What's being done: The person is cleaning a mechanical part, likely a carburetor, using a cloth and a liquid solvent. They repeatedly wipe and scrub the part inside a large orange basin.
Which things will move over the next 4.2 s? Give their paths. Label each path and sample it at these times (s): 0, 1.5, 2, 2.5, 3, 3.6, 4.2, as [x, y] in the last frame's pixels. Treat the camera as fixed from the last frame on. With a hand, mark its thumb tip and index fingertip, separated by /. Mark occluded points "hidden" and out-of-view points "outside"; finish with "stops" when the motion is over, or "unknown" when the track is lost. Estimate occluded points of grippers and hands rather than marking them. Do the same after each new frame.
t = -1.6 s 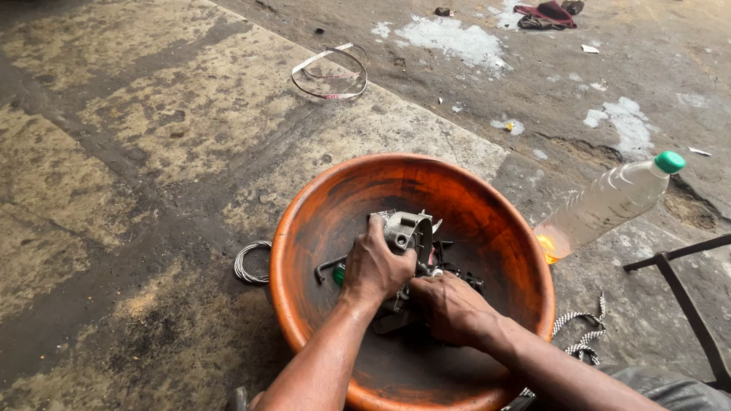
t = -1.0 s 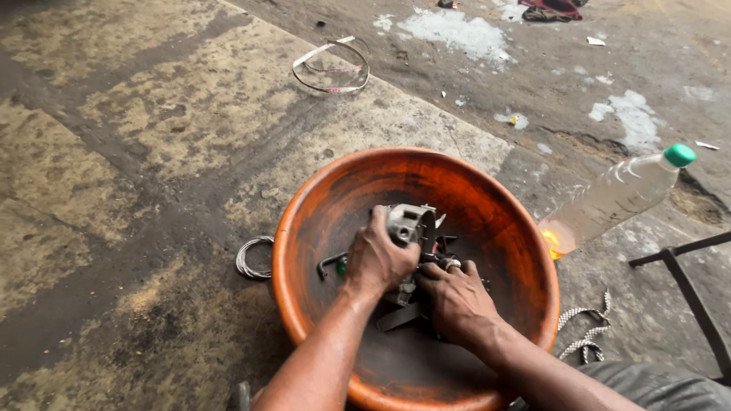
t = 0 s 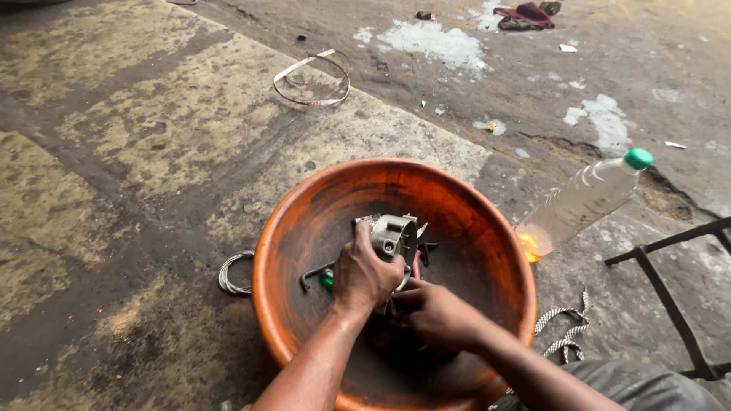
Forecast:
round silver metal engine housing: [394, 244] [390, 260] stops
black cloth with white stripes: [413, 342] [429, 356] stops
left hand: [393, 251]/[373, 231] [381, 249]/[368, 234] stops
right hand: [414, 318]/[387, 306] [402, 295]/[406, 291] [403, 287]/[410, 285] [404, 294]/[409, 286] [399, 294]/[410, 287] [409, 277]/[415, 270] [411, 285]/[419, 281]

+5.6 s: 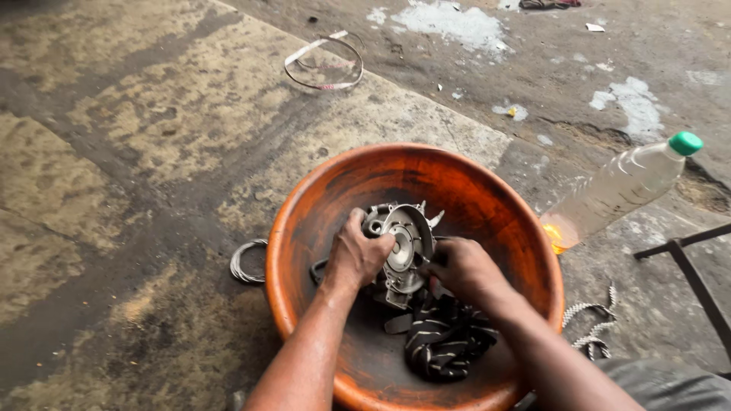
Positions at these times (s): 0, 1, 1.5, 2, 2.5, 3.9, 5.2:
right hand: [425, 270]/[433, 263] [423, 275]/[431, 267] [430, 271]/[433, 261] [420, 281]/[414, 270] [415, 286]/[410, 278] [448, 275]/[430, 267] [436, 281]/[426, 270]

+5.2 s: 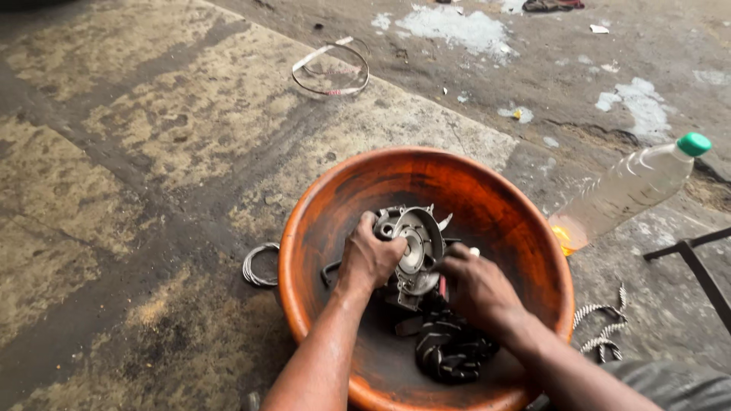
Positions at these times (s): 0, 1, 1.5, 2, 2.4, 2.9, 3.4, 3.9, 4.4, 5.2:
round silver metal engine housing: [411, 250] [411, 253] [412, 252] [411, 252] [410, 252] [409, 249] [435, 231] [447, 293] [435, 277] [430, 300]
left hand: [397, 237]/[384, 224] [397, 239]/[385, 228] [397, 239]/[384, 230] [397, 239]/[384, 229] [396, 238]/[383, 227] [390, 239]/[380, 234] [420, 244]/[407, 209] [439, 252]/[438, 251] [409, 230]/[418, 228] [409, 230]/[416, 230]
right hand: [443, 287]/[433, 276] [442, 288]/[424, 281] [433, 288]/[420, 281] [434, 296]/[415, 282] [434, 293]/[418, 286] [461, 282]/[446, 273] [474, 225]/[462, 226] [472, 200]/[466, 200] [433, 251]/[430, 244] [441, 290]/[414, 263]

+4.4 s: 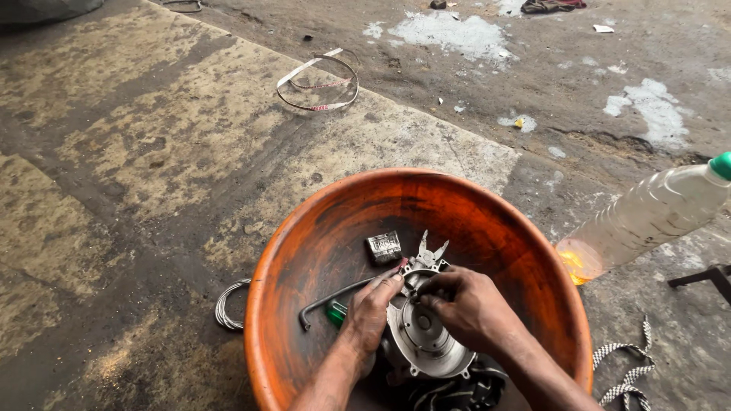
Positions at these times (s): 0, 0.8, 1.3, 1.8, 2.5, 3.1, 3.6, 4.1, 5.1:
round silver metal engine housing: [428, 328] [423, 354] [423, 343] [418, 348] [415, 352] [415, 349] [414, 349] [422, 346] [416, 351]
right hand: [424, 297]/[422, 287] [434, 347]/[403, 313] [427, 317]/[418, 296] [419, 324]/[407, 305] [413, 331]/[401, 308] [428, 340]/[401, 315] [426, 336]/[403, 313] [425, 311]/[416, 290] [411, 304]/[404, 292]

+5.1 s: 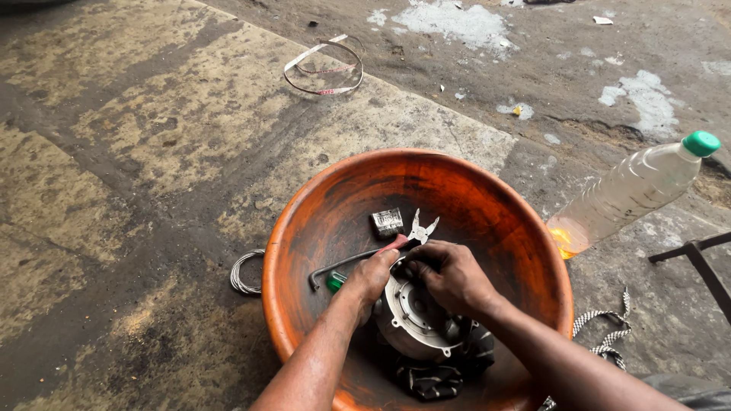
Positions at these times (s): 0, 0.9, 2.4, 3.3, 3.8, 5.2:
round silver metal engine housing: [416, 313] [407, 300] [398, 315] [397, 314] [400, 313] [396, 319]
black cloth with white stripes: [443, 372] [443, 372] [443, 372] [443, 372] [443, 372] [453, 329]
left hand: [395, 255]/[406, 243] [397, 246]/[398, 248] [388, 263]/[393, 266] stops
right hand: [413, 267]/[407, 257] [478, 276]/[468, 270] [438, 300]/[429, 296] [424, 297]/[393, 268] [422, 266]/[414, 253] [413, 288]/[417, 257]

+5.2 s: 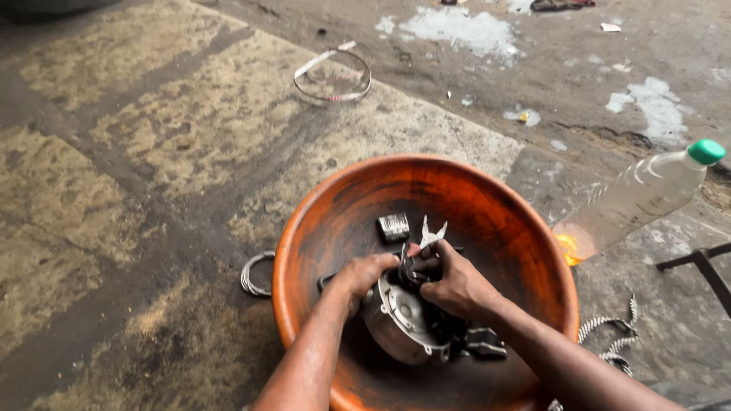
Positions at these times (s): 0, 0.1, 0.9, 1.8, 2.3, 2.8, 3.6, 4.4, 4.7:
round silver metal engine housing: [404, 317] [405, 316] [404, 318] [403, 319] [408, 316] [402, 312] [399, 300] [389, 284] [396, 283]
black cloth with white stripes: [459, 325] [455, 326] [484, 309] [483, 301] [479, 326] [480, 297] [463, 347] stops
left hand: [396, 261]/[399, 267] [396, 257]/[401, 266] [402, 261]/[404, 268] [410, 257]/[396, 275] [407, 261]/[393, 275] [413, 248]/[396, 275] [393, 241]/[392, 250] [379, 222]/[371, 256] [388, 220]/[376, 255]
right hand: [420, 287]/[425, 257] [425, 291]/[429, 258] [414, 283]/[412, 273] [429, 324]/[406, 267] [434, 301]/[414, 308] [417, 311]/[402, 275] [457, 379]/[441, 381] [462, 289]/[462, 273] [462, 257]/[463, 245]

